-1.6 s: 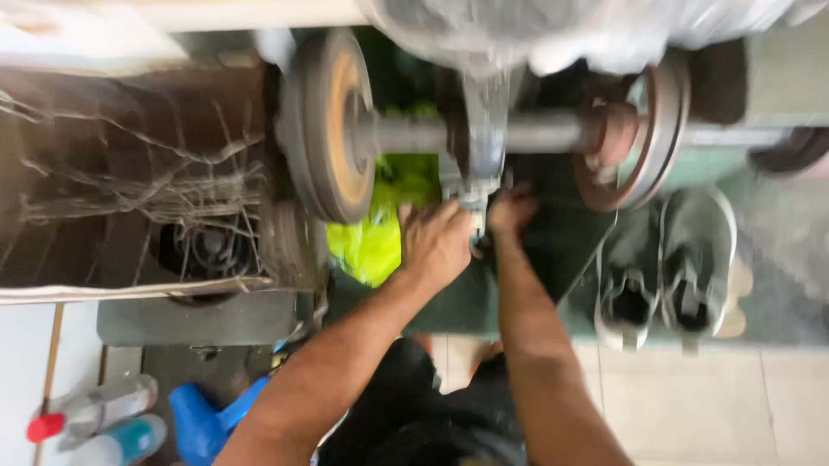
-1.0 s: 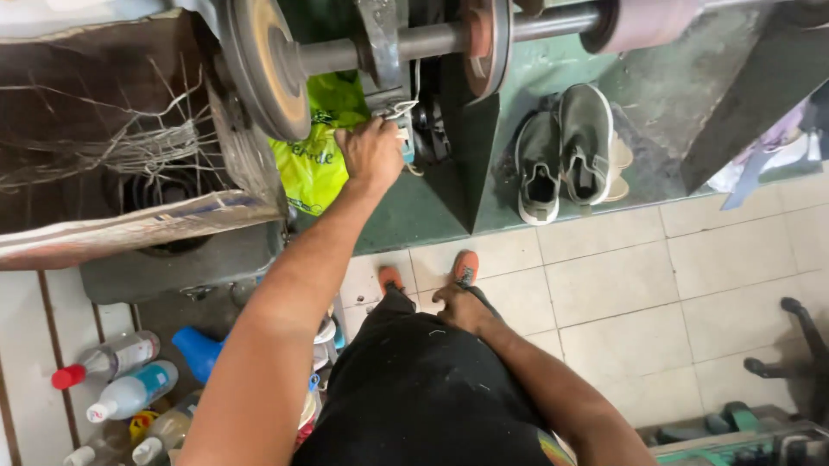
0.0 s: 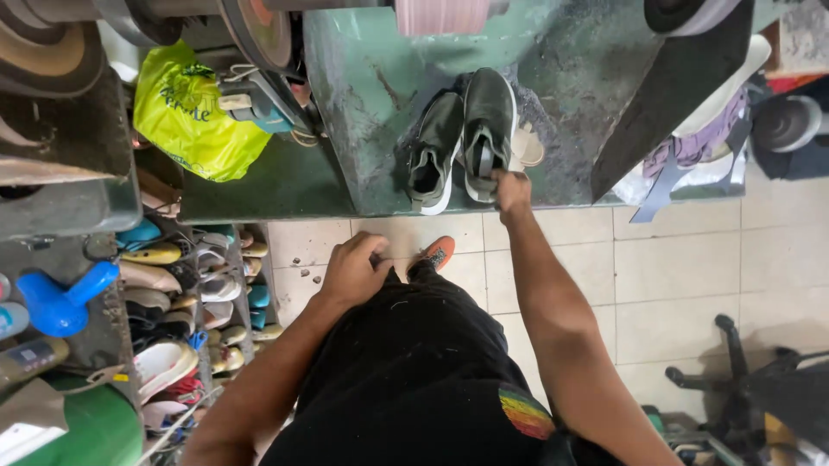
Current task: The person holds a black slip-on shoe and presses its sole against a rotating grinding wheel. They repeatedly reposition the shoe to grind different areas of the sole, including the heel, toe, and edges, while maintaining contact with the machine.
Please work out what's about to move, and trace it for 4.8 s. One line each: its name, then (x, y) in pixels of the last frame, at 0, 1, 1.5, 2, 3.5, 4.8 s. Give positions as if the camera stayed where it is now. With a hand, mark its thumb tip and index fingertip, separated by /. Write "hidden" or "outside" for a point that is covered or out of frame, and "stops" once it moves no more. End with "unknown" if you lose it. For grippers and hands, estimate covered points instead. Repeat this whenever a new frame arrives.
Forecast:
dark slip-on shoe with black sole: (490, 133) (550, 256) (652, 265) (630, 249) (633, 232) (681, 217)
left hand: (390, 263)/(385, 246) (526, 237)/(539, 201) (611, 251)/(611, 196) (625, 225)/(614, 176) (610, 223)/(635, 155) (659, 221)/(654, 154)
right hand: (493, 170)/(493, 179) (550, 270)/(583, 237) (637, 280)/(658, 265) (622, 259)/(659, 232) (631, 231)/(661, 196) (680, 226)/(703, 191)

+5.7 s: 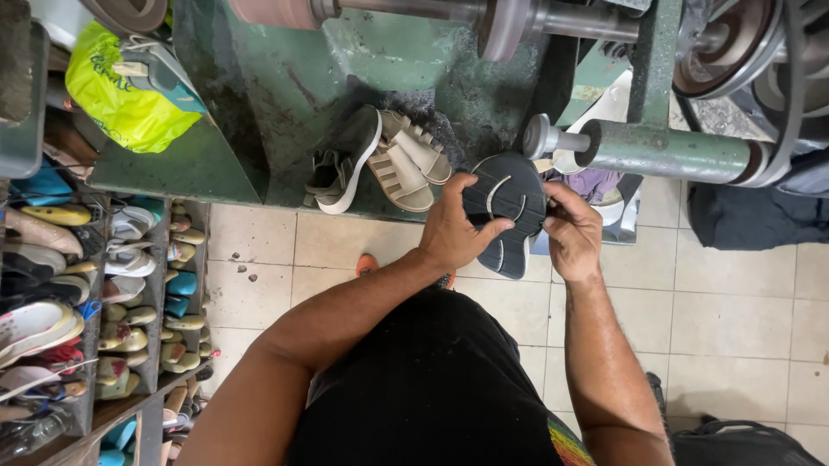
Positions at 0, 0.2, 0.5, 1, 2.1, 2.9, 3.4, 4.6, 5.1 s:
dark slip-on shoe with black sole: (505, 214) (507, 213) (507, 213) (507, 215) (508, 218) (523, 230) stops
left hand: (508, 224)/(471, 178) (510, 226)/(472, 178) (510, 226)/(472, 179) (510, 226)/(472, 180) (510, 227)/(474, 175) (529, 220)/(494, 146) stops

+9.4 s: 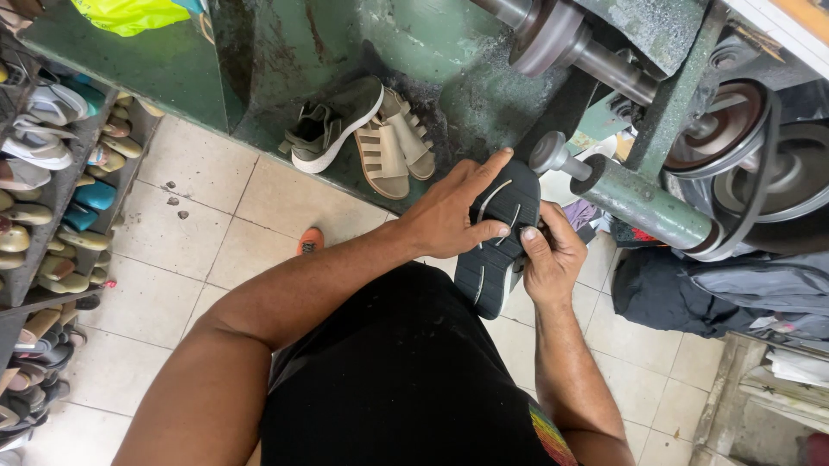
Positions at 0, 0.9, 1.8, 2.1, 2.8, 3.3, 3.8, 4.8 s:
dark slip-on shoe with black sole: (499, 237) (490, 235) (478, 232) (474, 230) (471, 228) (468, 225) (466, 223) (501, 214)
left hand: (504, 228)/(506, 149) (499, 224)/(511, 144) (490, 215)/(516, 138) (487, 211)/(517, 135) (491, 203)/(520, 129) (492, 197)/(525, 123) (492, 203)/(514, 133) (503, 224)/(503, 161)
right hand: (528, 227)/(527, 203) (521, 224)/(525, 198) (515, 217)/(520, 193) (514, 214)/(523, 190) (515, 206)/(528, 183) (518, 197)/(530, 177) (512, 208)/(528, 189) (517, 229)/(527, 203)

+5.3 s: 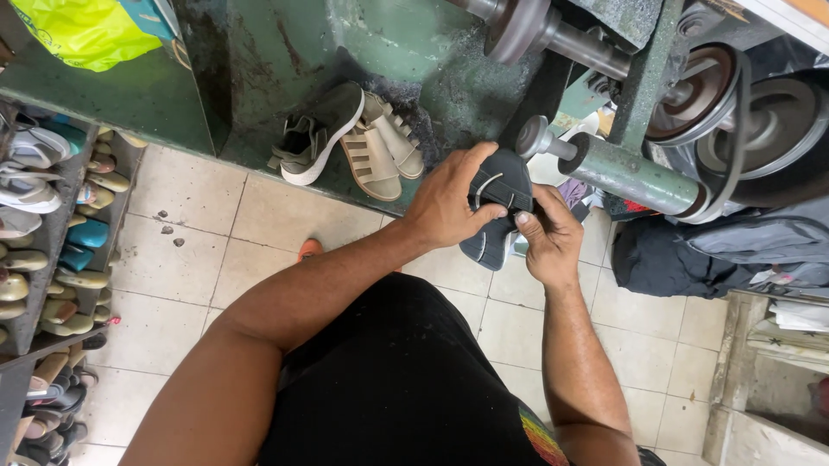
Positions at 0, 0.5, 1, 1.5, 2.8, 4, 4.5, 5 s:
dark slip-on shoe with black sole: (496, 207) (495, 209) (491, 220) (491, 220) (467, 225) (450, 221) stops
left hand: (503, 210)/(494, 142) (503, 212)/(494, 137) (502, 213)/(493, 134) (501, 214)/(494, 135) (485, 205)/(496, 123) (487, 185)/(498, 108) stops
right hand: (520, 210)/(523, 184) (521, 208)/(522, 183) (521, 207)/(521, 181) (519, 209)/(522, 184) (509, 202)/(521, 175) (508, 184)/(517, 163) (510, 171)/(517, 152) (508, 173)/(516, 154)

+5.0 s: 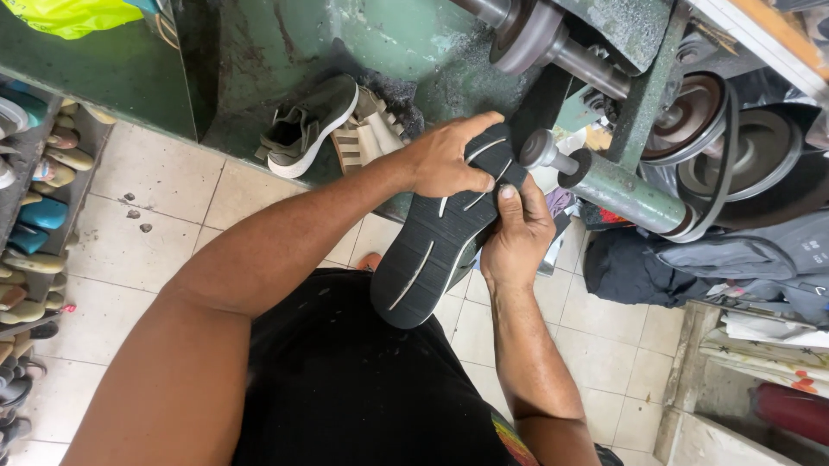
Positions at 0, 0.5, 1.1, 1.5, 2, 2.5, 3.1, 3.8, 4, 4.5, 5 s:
dark slip-on shoe with black sole: (448, 225) (443, 251) (447, 242) (454, 239) (459, 236) (466, 231) (473, 221) (464, 234) (449, 261) (448, 246) (430, 253)
left hand: (490, 190)/(503, 119) (478, 221)/(498, 148) (484, 207)/(497, 135) (495, 195)/(494, 125) (501, 192)/(492, 124) (498, 172)/(483, 112) (502, 160)/(480, 105) (499, 173)/(482, 117) (481, 221)/(467, 144) (430, 292)/(418, 215) (396, 294)/(404, 210)
right hand: (509, 183)/(518, 166) (501, 250)/(513, 211) (511, 226)/(520, 191) (519, 207)/(521, 175) (523, 192)/(521, 163) (529, 182)/(521, 158) (527, 163)/(514, 147) (525, 188)/(519, 161) (507, 231)/(508, 198) (501, 235)/(506, 197) (485, 247)/(503, 209)

